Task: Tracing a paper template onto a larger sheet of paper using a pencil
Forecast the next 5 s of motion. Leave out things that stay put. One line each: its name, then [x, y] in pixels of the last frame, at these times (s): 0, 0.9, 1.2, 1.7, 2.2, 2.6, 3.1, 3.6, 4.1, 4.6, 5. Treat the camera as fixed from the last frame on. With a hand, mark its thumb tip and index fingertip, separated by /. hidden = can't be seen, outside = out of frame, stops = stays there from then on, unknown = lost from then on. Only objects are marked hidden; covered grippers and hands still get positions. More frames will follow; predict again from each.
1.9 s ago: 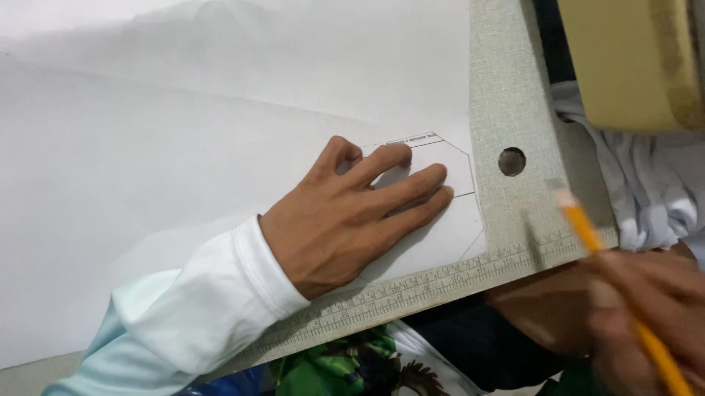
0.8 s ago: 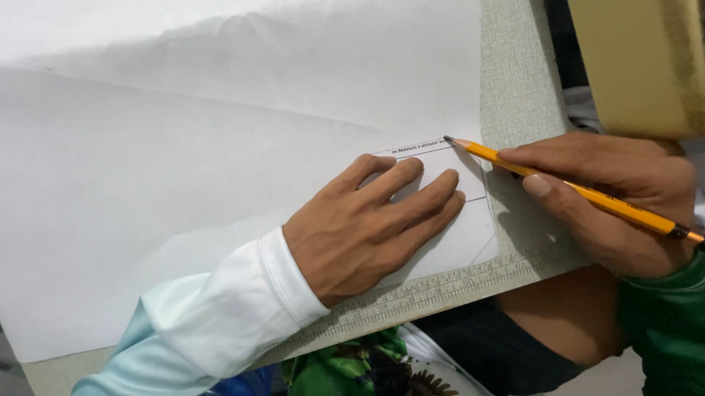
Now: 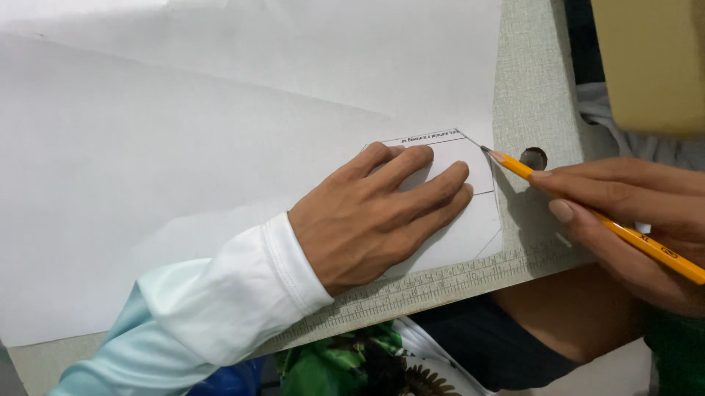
yellow pencil: [600, 217] [604, 229] [562, 207] [530, 186] [528, 191] [527, 192] [523, 190] [524, 188] [614, 86] [524, 114] [517, 118]
left hand: [433, 205]/[462, 185] [430, 205]/[463, 186] [430, 208]/[466, 189] [422, 206]/[469, 188] [354, 173]/[388, 180] [424, 206]/[428, 195] [498, 283]/[454, 176] [499, 270]/[446, 178] [506, 272]/[447, 177] [497, 271]/[436, 188] [502, 270]/[435, 185]
right hand: [564, 211]/[533, 176] [574, 222]/[558, 175] [530, 194]/[521, 150] [484, 185]/[495, 175] [473, 190]/[493, 176] [474, 182]/[489, 182] [475, 184]/[485, 177] [479, 175]/[483, 171] [569, 106]/[516, 81] [418, 135]/[420, 119] [413, 145]/[411, 127]

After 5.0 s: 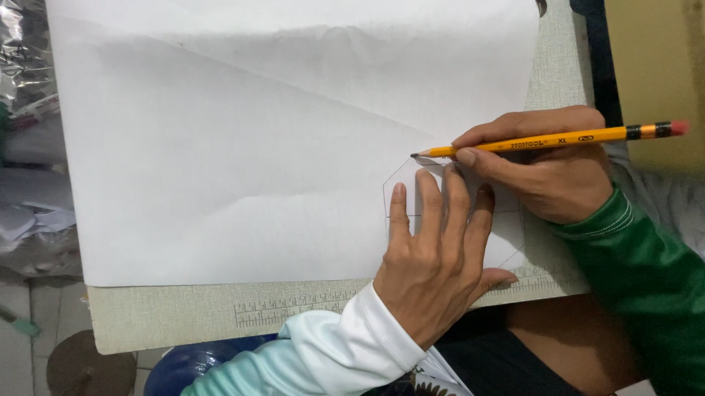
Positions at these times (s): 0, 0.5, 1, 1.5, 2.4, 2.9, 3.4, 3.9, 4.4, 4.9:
yellow pencil: [546, 142] [572, 149] [620, 161] [621, 161] [623, 160] [541, 185] [498, 199] [449, 203] [443, 206] [436, 216]
left hand: [522, 280]/[469, 195] [510, 272]/[468, 202] [514, 273]/[485, 188] [516, 273]/[485, 188] [515, 273]/[484, 187] [516, 276]/[476, 190] [440, 200]/[450, 193] [427, 198]/[469, 151] [418, 204]/[458, 149] [418, 215]/[448, 155]
right hand: [456, 156]/[455, 143] [472, 156]/[473, 147] [521, 158]/[527, 144] [530, 155]/[532, 142] [531, 148]/[531, 144] [503, 169]/[482, 147] [473, 185]/[459, 173] [453, 196]/[446, 165] [452, 198]/[458, 192] [446, 203]/[437, 193]

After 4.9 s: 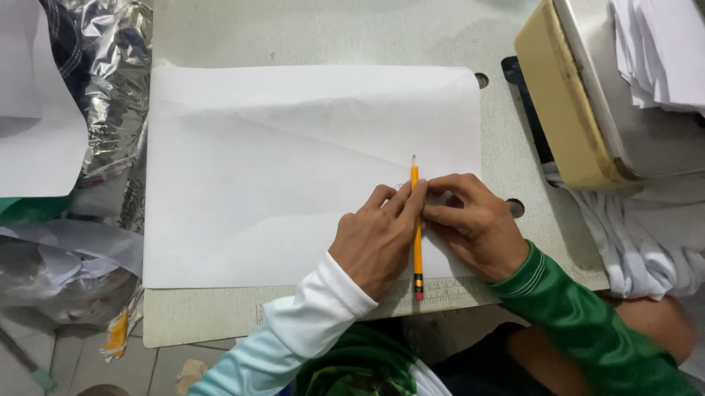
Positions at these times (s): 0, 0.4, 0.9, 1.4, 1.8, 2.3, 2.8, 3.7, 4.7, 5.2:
yellow pencil: [416, 227] [395, 217] [335, 195] [339, 209] [340, 214] [341, 217] [334, 230] [319, 236] [358, 266] [365, 269]
left hand: [404, 228]/[420, 179] [415, 213]/[416, 165] [360, 177]/[373, 163] [361, 190]/[374, 182] [360, 194]/[373, 187] [360, 197]/[373, 192] [353, 206]/[362, 202] [341, 207]/[352, 208] [364, 230]/[369, 225] [368, 233]/[374, 229]
right hand: [424, 217]/[416, 208] [430, 211]/[410, 204] [439, 206]/[398, 198] [434, 206]/[401, 196] [432, 205]/[399, 194] [431, 204]/[399, 195] [432, 206]/[399, 194] [432, 202]/[399, 194] [430, 204]/[389, 206] [430, 203]/[389, 207]

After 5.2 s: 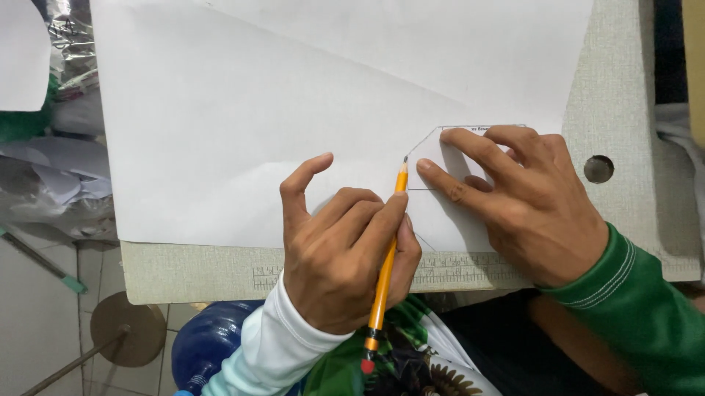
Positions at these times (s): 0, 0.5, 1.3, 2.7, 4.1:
yellow pencil: [388, 261] [400, 300] [319, 211] outside outside
small white paper template: [481, 160] [481, 160] [551, 146] outside outside
left hand: [395, 210]/[403, 206] [399, 245]/[409, 240] [354, 195]/[332, 160] [606, 365]/[641, 275] [448, 142]/[452, 113]
right hand: [480, 163]/[424, 165] [479, 166]/[426, 167] [540, 165]/[532, 124] outside outside

